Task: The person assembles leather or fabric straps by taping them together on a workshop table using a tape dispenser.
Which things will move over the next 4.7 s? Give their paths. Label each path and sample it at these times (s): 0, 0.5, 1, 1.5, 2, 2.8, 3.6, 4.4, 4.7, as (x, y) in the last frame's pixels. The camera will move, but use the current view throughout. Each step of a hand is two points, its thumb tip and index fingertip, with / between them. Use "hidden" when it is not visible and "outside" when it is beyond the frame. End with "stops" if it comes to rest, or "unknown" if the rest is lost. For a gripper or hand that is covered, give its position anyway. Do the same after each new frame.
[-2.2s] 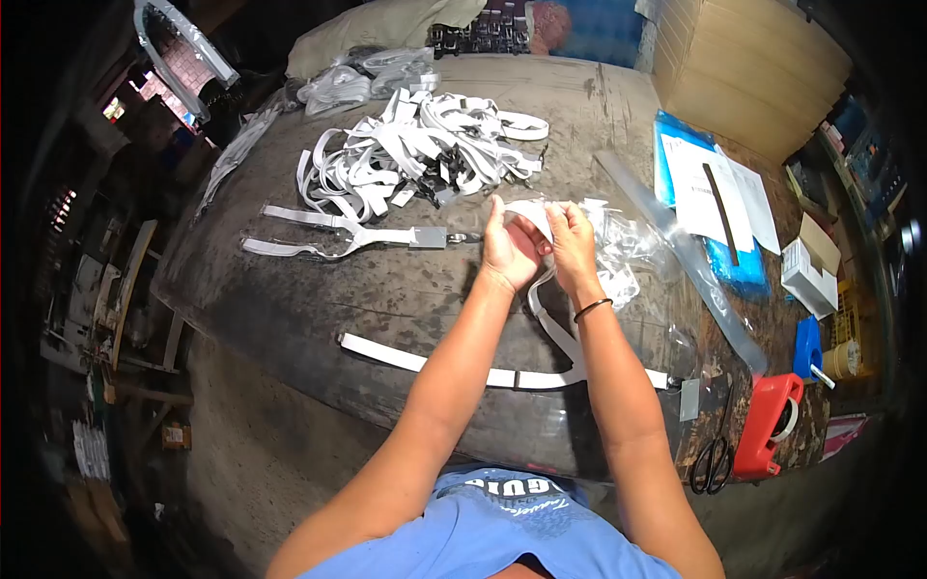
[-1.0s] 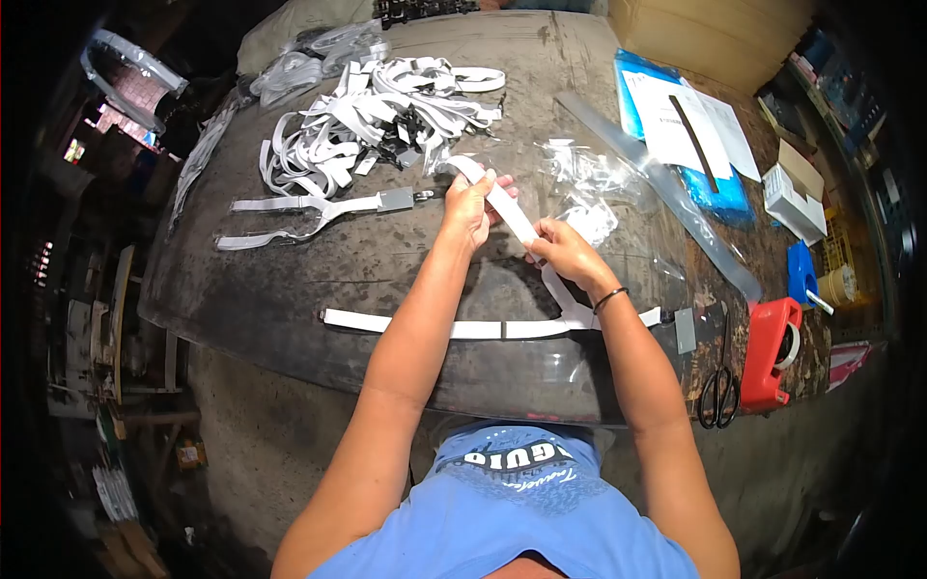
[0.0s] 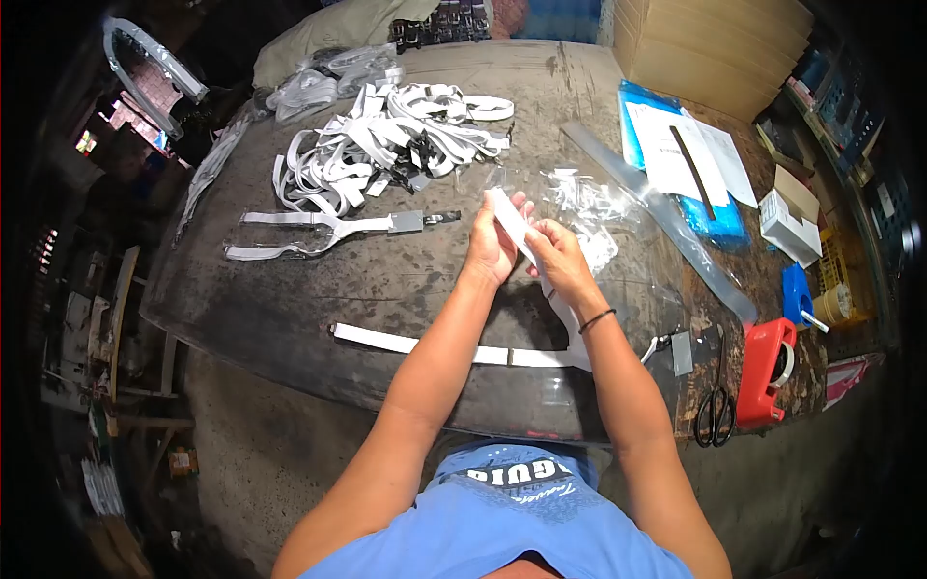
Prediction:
white Y-shaped suspender strap: (577, 350) (580, 348) (578, 346) (578, 349) (579, 348) (577, 340) (583, 359) (592, 366) (586, 359)
long clear plastic sleeve: (500, 200) (488, 168) (488, 179) (492, 197) (497, 202) (500, 210) (512, 223) (506, 208) (511, 207)
left hand: (496, 193)/(503, 190) (442, 108)/(428, 101) (383, 77)/(332, 77) (507, 210)/(522, 214) (515, 211)/(517, 215) (531, 231)/(528, 231) (561, 265)/(564, 270) (443, 122)/(442, 123) (423, 131)/(392, 140)
right hand: (526, 230)/(523, 236) (554, 234)/(551, 241) (529, 224)/(527, 235) (533, 233)/(529, 242) (542, 262)/(544, 271) (541, 276)/(545, 288) (566, 277)/(568, 288) (571, 292)/(570, 300) (560, 283)/(557, 291)

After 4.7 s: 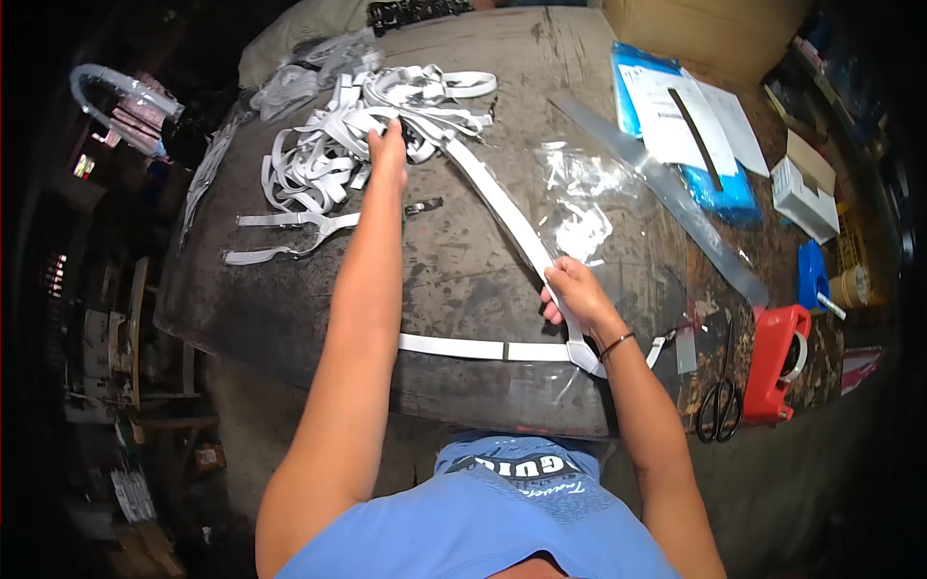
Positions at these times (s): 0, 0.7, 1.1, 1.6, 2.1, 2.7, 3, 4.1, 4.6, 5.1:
long clear plastic sleeve: (490, 191) (503, 206) (492, 201) (489, 208) (495, 205) (504, 211) (506, 214) (516, 212) (519, 220) (506, 203)
pile of small clear plastic bags: (584, 201) (584, 201) (584, 201) (601, 173) stops
left hand: (396, 118)/(368, 130) (544, 253)/(548, 252) (532, 255)/(532, 252) (528, 259)/(532, 256) (536, 247)/(538, 240) (548, 254)/(546, 251) (555, 267)/(555, 264) (547, 263)/(551, 268) (484, 149)/(493, 150) (436, 92)/(438, 94)
right hand: (547, 269)/(545, 277) (558, 294)/(556, 300) (634, 276)/(636, 268) (586, 210)/(593, 185) (579, 331)/(590, 324) (563, 300)/(565, 307) (567, 297)/(565, 307) (575, 281)/(581, 289) (579, 297)/(583, 306) (587, 300)/(589, 308)

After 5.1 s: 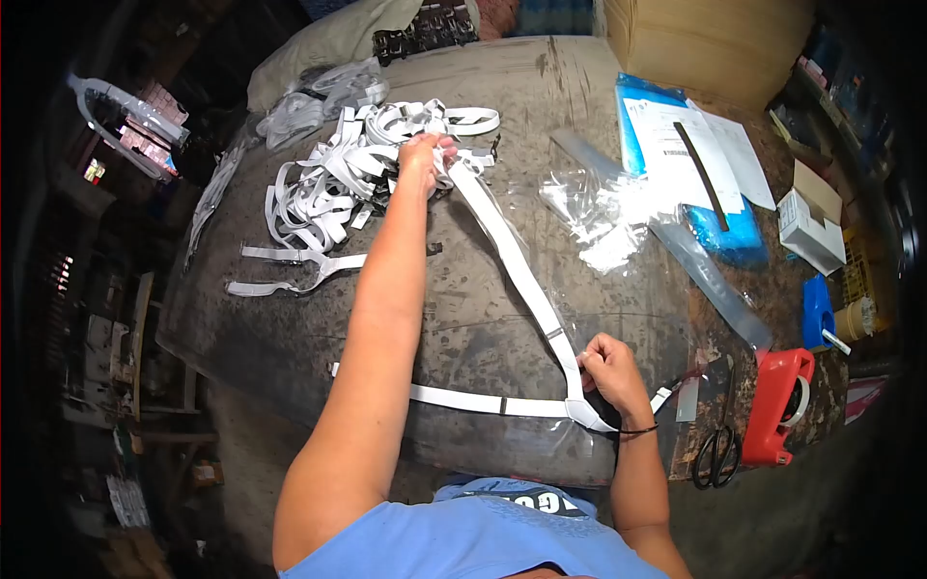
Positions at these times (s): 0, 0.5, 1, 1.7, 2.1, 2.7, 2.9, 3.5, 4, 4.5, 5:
white Y-shaped suspender strap: (577, 407) (575, 405) (577, 393) (575, 389) (582, 383) (588, 387) stops
long clear plastic sleeve: (507, 249) (518, 265) (513, 266) (513, 259) (518, 267) stops
long clear plastic sleeve: (524, 439) (524, 439) (524, 439) (524, 439) (524, 439) (524, 439) (524, 439) (524, 439) (487, 441) (443, 447) (270, 480)
small clear plastic bag: (636, 358) (636, 358) (636, 358) (636, 358) (680, 331) (714, 333) stops
left hand: (437, 131)/(439, 133) (550, 322)/(578, 299) (550, 330)/(549, 322) (574, 342)/(574, 320) (631, 407)/(641, 395) (515, 392)/(522, 385) (479, 425)/(479, 418) (515, 475)/(514, 454) (495, 492)/(486, 480) (454, 494)/(460, 492) (180, 543)/(182, 530)
right hand: (585, 352)/(587, 360) (592, 346)/(588, 354) (579, 379)/(584, 381) (719, 376)/(715, 344) (705, 371)/(711, 363) (720, 288)/(739, 269) (601, 419)/(617, 402) (545, 452)/(532, 435) (529, 475)/(540, 472) (447, 489)/(455, 488) (374, 454)/(364, 412)

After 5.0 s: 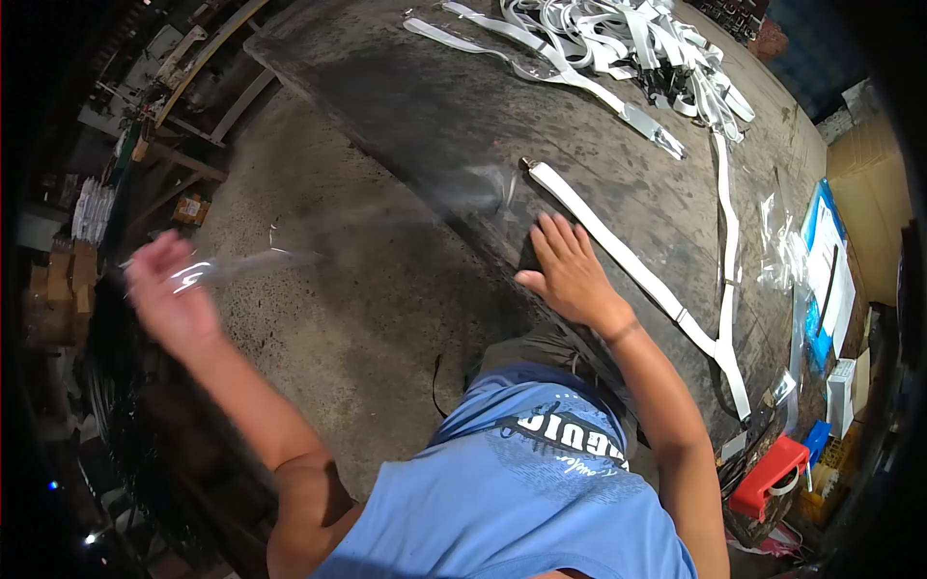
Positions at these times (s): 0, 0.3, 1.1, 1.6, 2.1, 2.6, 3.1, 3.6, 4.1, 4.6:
long clear plastic sleeve: (340, 232) (201, 244) (469, 227) (562, 243) (570, 249) (589, 254) (596, 258) (588, 267) (597, 265) (551, 259)
left hand: (136, 266)/(152, 246) (121, 270)/(133, 250) (543, 223)/(541, 236) (577, 247)/(570, 256) (600, 261)/(588, 268) (616, 269)/(598, 279) (633, 276)/(625, 277) (630, 265)/(617, 269) (641, 278)/(632, 281) (598, 259)/(591, 254)
right hand: (521, 277)/(540, 227) (420, 381)/(430, 367) (597, 200)/(617, 176) (640, 205)/(629, 168) (611, 248)/(611, 236) (634, 257)/(639, 255) (644, 256)/(653, 252) (640, 256)/(650, 259) (652, 267)/(659, 266) (693, 277)/(697, 252)

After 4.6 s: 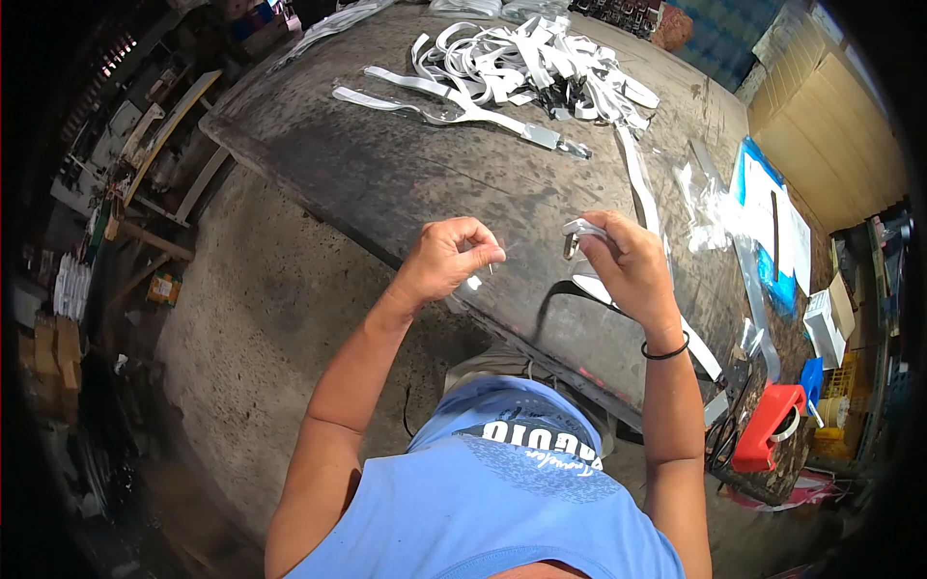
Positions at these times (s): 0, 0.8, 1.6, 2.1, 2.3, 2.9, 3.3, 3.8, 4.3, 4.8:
long clear plastic sleeve: (478, 275) (478, 286) (478, 290) (474, 296) (456, 308) (455, 320) (458, 321) (382, 220) (450, 233) (482, 240)
left hand: (499, 254)/(494, 252) (507, 259)/(500, 257) (516, 269)/(511, 256) (510, 273)/(514, 270) (500, 283)/(501, 285) (507, 302)/(499, 308) (500, 310)/(494, 310) (314, 200)/(300, 193) (478, 223)/(488, 177) (492, 249)/(479, 243)
right hand: (584, 243)/(582, 220) (558, 247)/(564, 237) (545, 256)/(547, 243) (533, 254)/(539, 243) (555, 264)/(557, 260) (523, 286)/(523, 279) (529, 294)/(527, 286) (548, 243)/(548, 234) (510, 236)/(511, 220) (568, 271)/(565, 258)

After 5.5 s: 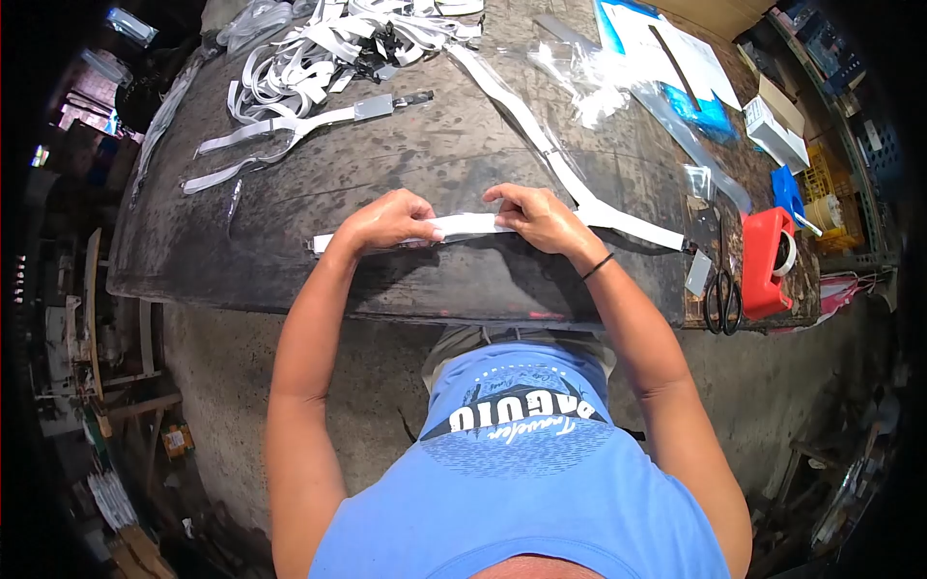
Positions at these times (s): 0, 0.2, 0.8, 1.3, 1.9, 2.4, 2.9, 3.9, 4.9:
long clear plastic sleeve: (519, 113) (519, 113) (519, 113) (519, 113) (519, 113) (519, 113) (519, 113) (522, 110) (555, 104)
long clear plastic sleeve: (362, 236) (381, 232) (408, 226) (389, 239) (377, 238) (427, 235) (452, 223) (504, 209) (504, 209)
left hand: (439, 239)/(427, 239) (441, 235)/(433, 230) (479, 234)/(467, 228) (359, 251)/(333, 231) (293, 218)/(260, 193) (502, 211)/(494, 206) (540, 202)/(530, 202) (558, 152)/(561, 150) (559, 253)/(565, 239)
right hand: (504, 220)/(491, 201) (520, 224)/(508, 202) (533, 200)/(541, 208) (531, 221)/(545, 222) (536, 224)/(549, 223) (615, 216)/(621, 204) (611, 216)/(613, 208) (611, 216)/(612, 209) (684, 178)/(693, 161)

